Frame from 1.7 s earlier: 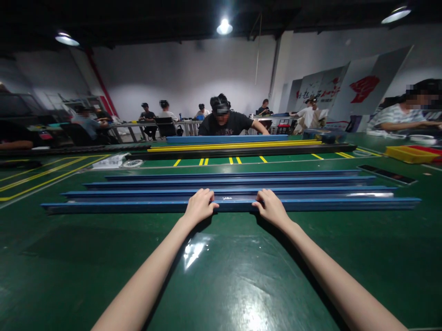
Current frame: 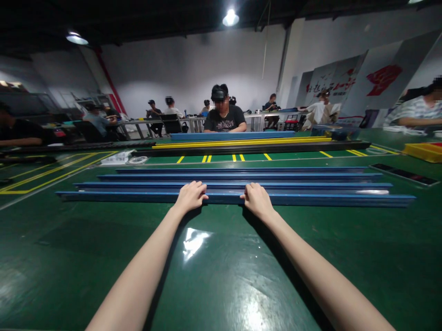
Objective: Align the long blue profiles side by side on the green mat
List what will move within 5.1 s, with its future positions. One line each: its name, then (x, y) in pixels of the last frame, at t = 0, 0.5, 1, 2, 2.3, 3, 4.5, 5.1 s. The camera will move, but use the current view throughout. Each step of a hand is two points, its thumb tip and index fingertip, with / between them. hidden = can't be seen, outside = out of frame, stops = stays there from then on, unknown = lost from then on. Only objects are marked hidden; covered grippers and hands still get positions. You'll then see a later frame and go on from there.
long blue channel profile: (228, 195) (224, 189) (220, 177) stops
long blue channel profile: (233, 172) (233, 172) (233, 172) (231, 173) (231, 173) (231, 162) (222, 208) (218, 198)
left hand: (207, 195)/(203, 195) (205, 194)/(204, 193) (214, 171)/(214, 173) (223, 164)/(221, 167) (221, 161)/(215, 171) (216, 151)/(212, 157) (202, 200)/(203, 198) (197, 192)/(201, 188)
right hand: (244, 194)/(246, 195) (241, 192)/(244, 194) (247, 174)/(248, 175) (242, 166)/(243, 167) (240, 160)/(248, 170) (248, 151)/(252, 159) (241, 198)/(245, 199) (233, 191)/(240, 193)

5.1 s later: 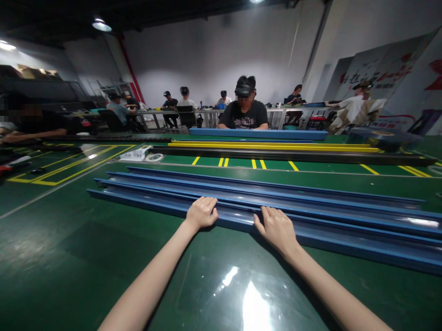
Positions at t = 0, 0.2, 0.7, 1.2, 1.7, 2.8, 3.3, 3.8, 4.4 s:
long blue channel profile: (236, 217) (235, 213) (242, 220) (227, 220) (209, 215) (224, 219) (214, 218) (202, 217) (191, 214)
left hand: (214, 209)/(218, 203) (213, 205)/(217, 200) (214, 206)/(216, 200) (215, 212)/(215, 204) (267, 217)/(264, 210) (260, 212)/(255, 212) (262, 212)/(257, 210) (275, 215)/(267, 212) (265, 215)/(260, 207)
right hand: (256, 215)/(263, 216) (257, 213)/(258, 208) (318, 225)/(316, 219) (310, 226)/(312, 227) (280, 220)/(281, 223) (369, 232)/(362, 230) (349, 226)/(343, 229) (308, 218)/(307, 222) (297, 219)/(297, 215)

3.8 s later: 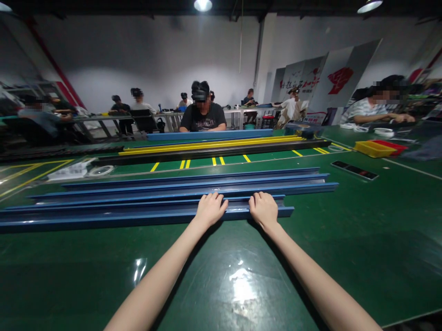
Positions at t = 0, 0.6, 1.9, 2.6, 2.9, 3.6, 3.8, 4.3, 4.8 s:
long blue channel profile: (145, 214) (134, 214) (167, 206) (167, 206) (167, 206) (167, 206) (167, 206) (167, 206) (166, 203)
clear plastic film strip: (200, 274) (200, 274) (223, 265) (227, 222) (223, 212) (214, 205) (211, 204) (219, 206) (227, 205)
left hand: (227, 201)/(223, 200) (220, 203)/(217, 197) (208, 244)/(201, 251) (208, 221)/(201, 226) (194, 205)/(185, 212) (159, 183)/(139, 190) (153, 187)/(133, 191) (200, 201)/(201, 196) (225, 210)/(226, 199)
right hand: (252, 197)/(254, 201) (244, 200)/(247, 197) (252, 238)/(259, 245) (275, 188)/(280, 196) (270, 187)/(276, 195) (286, 184)/(291, 192) (284, 184)/(289, 193) (273, 182)/(276, 188) (278, 186)/(277, 187)

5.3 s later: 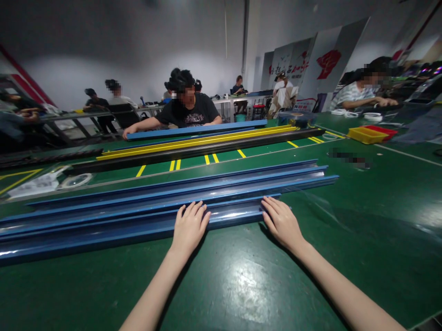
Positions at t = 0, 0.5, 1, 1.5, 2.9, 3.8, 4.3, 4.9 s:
long blue channel profile: (145, 230) (151, 227) (155, 224) (155, 226) stops
clear plastic film strip: (211, 211) (206, 213) (195, 215) (189, 216) (171, 220) (161, 223) (158, 222) (155, 223)
left hand: (208, 213)/(207, 208) (238, 231)/(239, 215) (230, 226)/(230, 214) (236, 231)/(238, 218) stops
right hand: (264, 214)/(262, 203) (255, 223)/(250, 206) (266, 223)/(263, 207) (269, 219)/(265, 204) (260, 229)/(253, 214) (264, 226)/(257, 212) (266, 225)/(260, 211) (275, 216)/(271, 209)

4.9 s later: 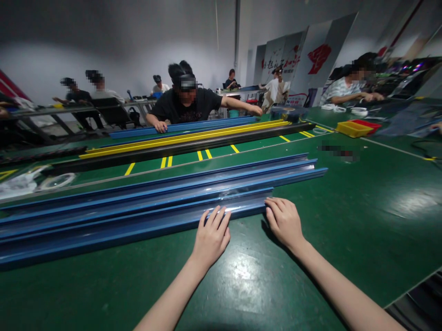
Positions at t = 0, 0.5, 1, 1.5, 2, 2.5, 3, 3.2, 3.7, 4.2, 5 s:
long blue channel profile: (142, 228) (142, 228) (142, 229) (142, 228) (147, 226) stops
clear plastic film strip: (145, 222) (145, 222) (144, 224) (143, 224) (149, 221) stops
left hand: (228, 228)/(233, 213) (228, 228)/(234, 213) (226, 227)/(230, 212) (243, 216)/(241, 202) (243, 212)/(239, 202) (242, 212)/(236, 201) (242, 212)/(239, 203) (242, 213)/(239, 204) stops
right hand: (267, 209)/(263, 202) (264, 212)/(259, 202) (267, 211)/(260, 205) (285, 190)/(279, 190) (278, 186)/(277, 195) (273, 194)/(276, 200) (275, 188)/(277, 197) (274, 189)/(275, 196) (273, 193)/(275, 198) stops

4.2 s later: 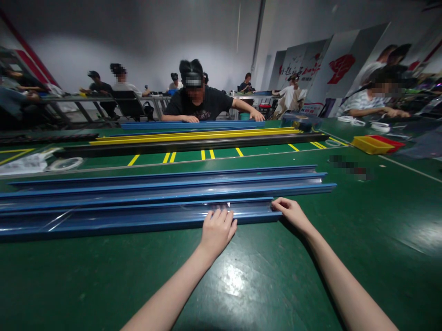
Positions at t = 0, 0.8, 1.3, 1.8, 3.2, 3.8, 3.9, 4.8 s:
long blue channel profile: (141, 220) (141, 219) (140, 219) (141, 219) (139, 219) (141, 219) (142, 219) (129, 221)
clear plastic film strip: (142, 217) (142, 217) (142, 217) (142, 216) (141, 217) (143, 217) (143, 217) (130, 218)

